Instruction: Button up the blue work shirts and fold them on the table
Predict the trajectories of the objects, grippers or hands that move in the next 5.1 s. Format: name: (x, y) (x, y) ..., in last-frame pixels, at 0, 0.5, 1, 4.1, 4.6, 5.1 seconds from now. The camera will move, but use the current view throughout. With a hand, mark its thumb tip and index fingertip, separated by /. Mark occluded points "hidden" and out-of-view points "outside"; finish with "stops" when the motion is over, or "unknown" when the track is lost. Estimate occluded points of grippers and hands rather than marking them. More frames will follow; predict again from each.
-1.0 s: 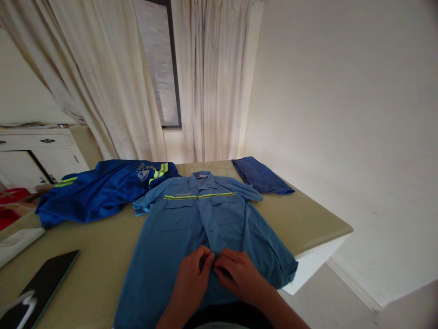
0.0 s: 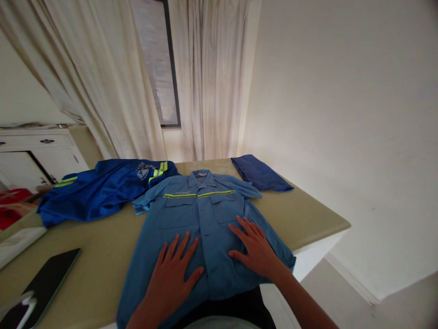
left hand: (199, 265)/(198, 239) (201, 256)/(199, 231) (206, 263)/(213, 257) unknown
right hand: (230, 252)/(229, 226) (227, 241)/(227, 219) (211, 266)/(219, 257) unknown

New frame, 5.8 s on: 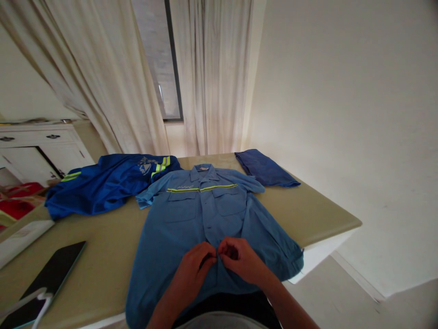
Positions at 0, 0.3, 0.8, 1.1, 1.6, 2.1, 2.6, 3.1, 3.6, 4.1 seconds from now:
left hand: (213, 258)/(216, 263) (212, 259)/(215, 262) (209, 259)/(208, 260) (212, 259)/(211, 260) (211, 256)/(211, 258) (209, 260)/(211, 257) (210, 261)/(210, 257) (210, 263)/(211, 260) (214, 259)/(217, 251) (204, 226)/(204, 233)
right hand: (221, 258)/(218, 258) (221, 259)/(217, 259) (221, 262)/(216, 259) (219, 265)/(214, 260) (220, 263)/(213, 259) (219, 263)/(216, 263) (219, 264)/(216, 260) (219, 264)/(216, 265) (220, 246)/(219, 253) (207, 224)/(210, 223)

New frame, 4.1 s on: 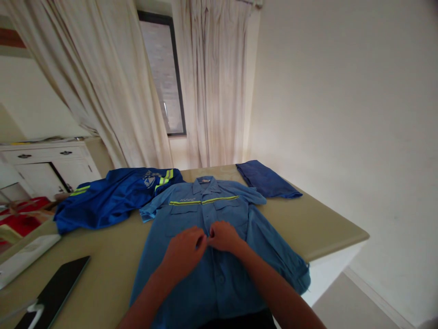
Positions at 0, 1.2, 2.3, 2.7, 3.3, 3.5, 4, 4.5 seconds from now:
left hand: (205, 239)/(205, 246) (210, 243)/(211, 241) (212, 237)/(210, 234) (212, 238)/(211, 237) (211, 235)/(209, 237) (212, 236)/(209, 235) (209, 238)/(210, 235) (209, 239)/(211, 228)

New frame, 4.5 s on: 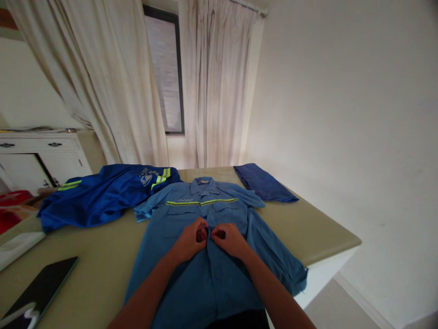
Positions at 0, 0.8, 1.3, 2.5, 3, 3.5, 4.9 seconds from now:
left hand: (207, 242)/(210, 230) (205, 240)/(209, 239) (210, 237)/(210, 235) (211, 240)/(210, 235) (212, 239)/(206, 233) (213, 239)/(208, 244) (204, 221)/(206, 220)
right hand: (214, 238)/(210, 238) (214, 240)/(212, 239) (215, 241)/(213, 240) (214, 239)/(211, 238) (214, 235)/(212, 235) (221, 224)/(215, 226) (210, 216)/(207, 216)

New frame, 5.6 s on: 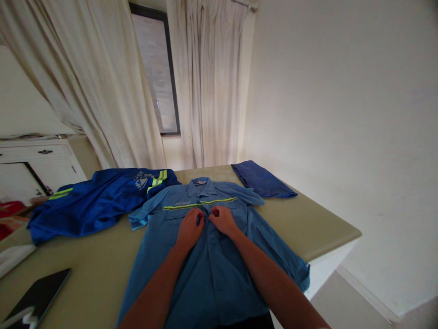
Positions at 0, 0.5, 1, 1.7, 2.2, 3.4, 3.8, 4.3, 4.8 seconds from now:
left hand: (201, 218)/(204, 218) (203, 219)/(206, 220) (202, 219)/(205, 220) (203, 217)/(203, 217) (204, 219)/(201, 216) (204, 216)/(205, 216) (213, 229)/(213, 216) (237, 214)/(231, 202) (231, 199)/(224, 190)
right hand: (211, 216)/(210, 215) (210, 217)/(207, 216) (209, 217)/(206, 217) (208, 219)/(205, 219) (207, 220)/(205, 219) (223, 203)/(221, 204) (277, 254)/(275, 237) (259, 205)/(262, 198) (240, 171)/(242, 174)

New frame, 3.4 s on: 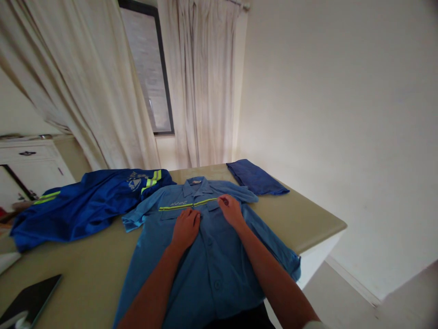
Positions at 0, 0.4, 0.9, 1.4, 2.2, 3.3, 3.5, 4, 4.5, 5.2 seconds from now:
light blue short-sleeved work shirt with a thin yellow stripe: (207, 240) (207, 240) (210, 244) (206, 230) (204, 230) (209, 235) (209, 233) (211, 240) (205, 245) (205, 243)
left hand: (200, 215)/(201, 215) (209, 227)/(209, 215) (233, 211)/(227, 201) (227, 197)/(220, 189) (252, 212)/(250, 202) unknown
right hand: (219, 201)/(217, 202) (271, 249)/(268, 232) (254, 202)/(256, 195) (235, 170)/(237, 172) (238, 170)/(240, 172) (219, 176)/(217, 176) (218, 191)/(217, 184) (215, 187)/(213, 180) (212, 192)/(211, 185) (219, 187)/(213, 181)

